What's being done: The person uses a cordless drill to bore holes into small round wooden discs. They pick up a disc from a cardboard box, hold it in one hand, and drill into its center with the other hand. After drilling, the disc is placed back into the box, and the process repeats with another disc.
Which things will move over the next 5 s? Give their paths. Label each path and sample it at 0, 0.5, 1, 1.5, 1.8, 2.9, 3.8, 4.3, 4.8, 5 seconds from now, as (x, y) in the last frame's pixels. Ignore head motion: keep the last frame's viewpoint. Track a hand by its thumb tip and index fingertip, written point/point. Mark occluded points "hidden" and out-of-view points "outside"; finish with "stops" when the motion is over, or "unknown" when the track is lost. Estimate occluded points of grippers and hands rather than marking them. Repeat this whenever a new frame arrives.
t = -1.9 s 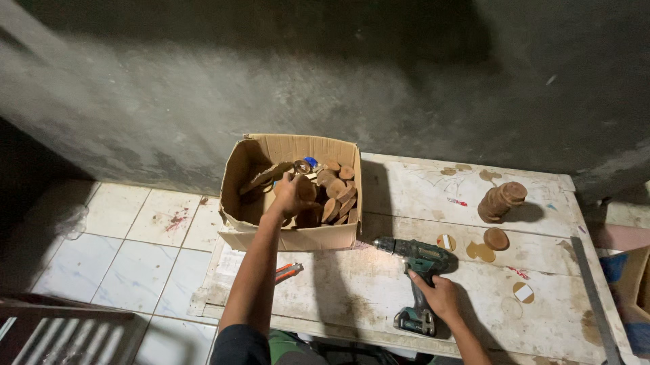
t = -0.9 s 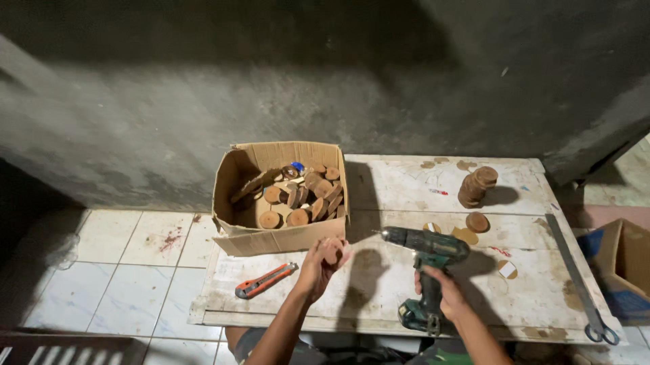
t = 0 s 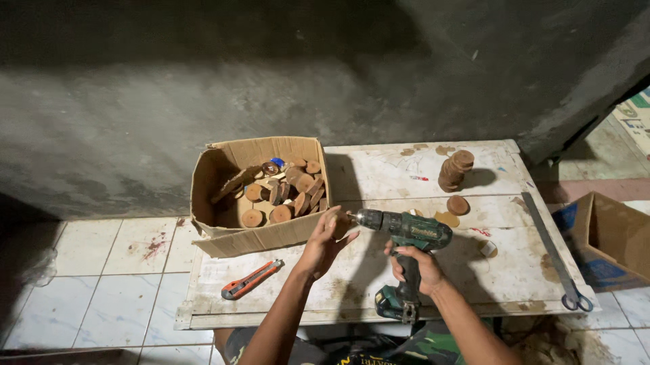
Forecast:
left hand: (333, 219)/(338, 207) (335, 224)/(344, 212) (331, 223)/(344, 217) (336, 227)/(344, 220) (343, 233)/(345, 220) (346, 241)/(348, 227) stops

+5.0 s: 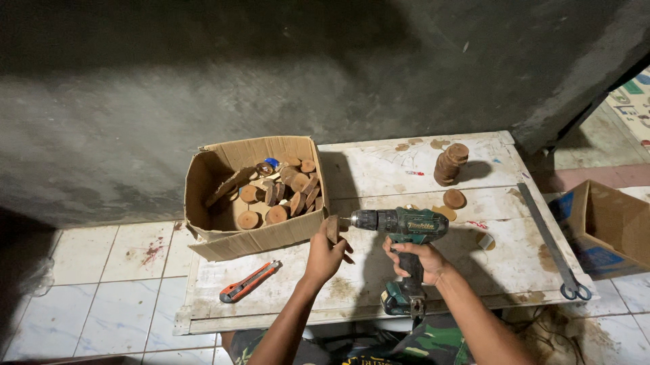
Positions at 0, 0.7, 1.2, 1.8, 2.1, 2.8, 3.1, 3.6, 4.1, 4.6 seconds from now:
left hand: (343, 244)/(341, 225) (341, 241)/(339, 218) (346, 235)/(354, 232) (351, 238)/(354, 229) (345, 241)/(351, 234) (347, 231)/(351, 224) (348, 233)/(352, 226) (340, 240)/(341, 226) (340, 242)/(340, 224) (339, 236)/(344, 234)

